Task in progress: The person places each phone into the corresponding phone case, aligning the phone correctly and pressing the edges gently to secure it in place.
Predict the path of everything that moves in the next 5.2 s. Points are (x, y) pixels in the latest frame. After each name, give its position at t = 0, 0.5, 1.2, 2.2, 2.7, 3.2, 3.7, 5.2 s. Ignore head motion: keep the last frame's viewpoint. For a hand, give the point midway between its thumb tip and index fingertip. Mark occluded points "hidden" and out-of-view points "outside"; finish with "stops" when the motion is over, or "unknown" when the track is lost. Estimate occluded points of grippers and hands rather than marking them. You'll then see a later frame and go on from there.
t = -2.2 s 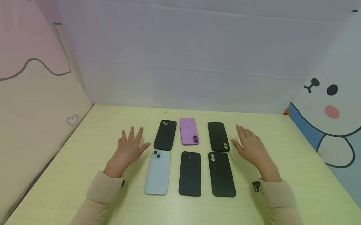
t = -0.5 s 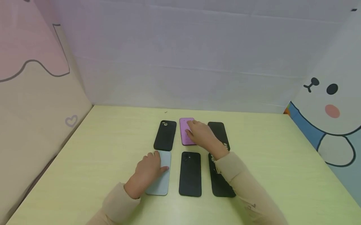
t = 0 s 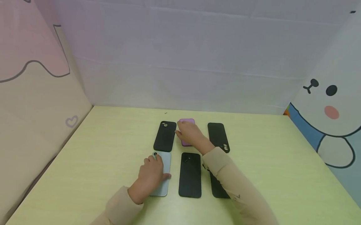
light blue phone: (160, 174) (160, 174) (160, 174) (159, 175) (159, 175) (159, 173) (159, 173) (159, 167)
black phone case: (165, 136) (165, 136) (165, 136) (164, 136) (165, 134) (165, 133) (166, 132) (174, 126)
left hand: (163, 168) (164, 169) (163, 166) (161, 166) (161, 165) (159, 166) (158, 164) (155, 154)
right hand: (177, 130) (170, 132) (164, 133) (159, 135) (162, 129) (163, 127) (168, 126) (180, 119)

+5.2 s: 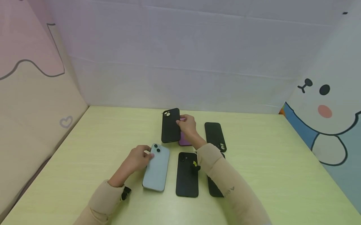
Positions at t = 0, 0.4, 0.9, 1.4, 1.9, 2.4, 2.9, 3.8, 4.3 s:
light blue phone: (156, 167) (156, 161) (155, 152) (156, 143) (156, 139) (157, 138) (158, 137) stops
black phone case: (171, 126) (173, 127) (173, 130) (173, 134) (172, 136) (172, 137) (171, 137) (169, 137) (168, 138)
left hand: (152, 154) (149, 148) (147, 140) (147, 132) (147, 128) (148, 127) (151, 127) (153, 127) (155, 127)
right hand: (177, 119) (179, 119) (181, 123) (180, 127) (179, 129) (179, 130) (177, 131) stops

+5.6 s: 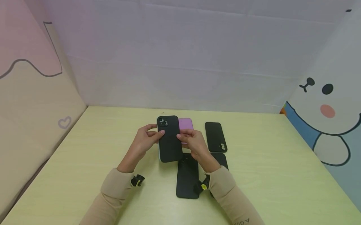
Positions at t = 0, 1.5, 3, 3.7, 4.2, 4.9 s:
black phone case: (170, 139) (168, 139) (176, 130) (177, 132) stops
left hand: (161, 128) (160, 128) (165, 138) (165, 139) stops
right hand: (177, 133) (176, 135) (183, 128) (186, 122) (189, 122) (190, 120)

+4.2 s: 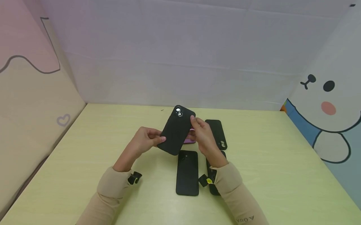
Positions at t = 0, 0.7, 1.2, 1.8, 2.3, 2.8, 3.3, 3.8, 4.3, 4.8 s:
left hand: (163, 137) (162, 138) (162, 138) (160, 137) (158, 133) (157, 131) (156, 130) stops

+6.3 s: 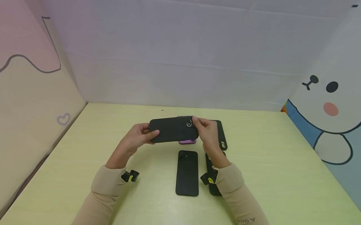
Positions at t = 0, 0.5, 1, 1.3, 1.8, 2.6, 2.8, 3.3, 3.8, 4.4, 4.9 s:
black phone case: (174, 129) (174, 129) (173, 130) (174, 127) (171, 125) (171, 123) (171, 122) (168, 124) (168, 127) (171, 120) (172, 123)
left hand: (158, 131) (158, 131) (157, 130) (157, 127) (152, 119) (150, 115) (153, 117) (151, 117) (152, 116) (165, 128) (165, 130)
right hand: (192, 118) (193, 119) (192, 120) (193, 118) (190, 120) (192, 123) (192, 122) (186, 127) (180, 136) (182, 129) (180, 130)

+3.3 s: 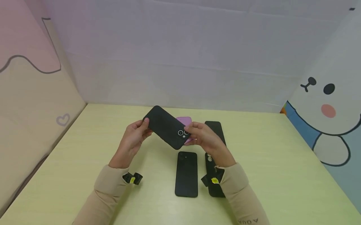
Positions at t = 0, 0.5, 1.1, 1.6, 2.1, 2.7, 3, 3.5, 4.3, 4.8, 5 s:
black phone case: (167, 127) (167, 130) (170, 123) (171, 126) (177, 135) (183, 129) (180, 130) (180, 133) (178, 134) stops
left hand: (150, 121) (151, 120) (164, 131) (164, 133) (168, 139) (170, 141) (167, 141) (166, 142) (169, 138) stops
right hand: (184, 130) (179, 139) (181, 132) (179, 133) (187, 125) (194, 121) (194, 120) (197, 120) (195, 122) (192, 124) (191, 124)

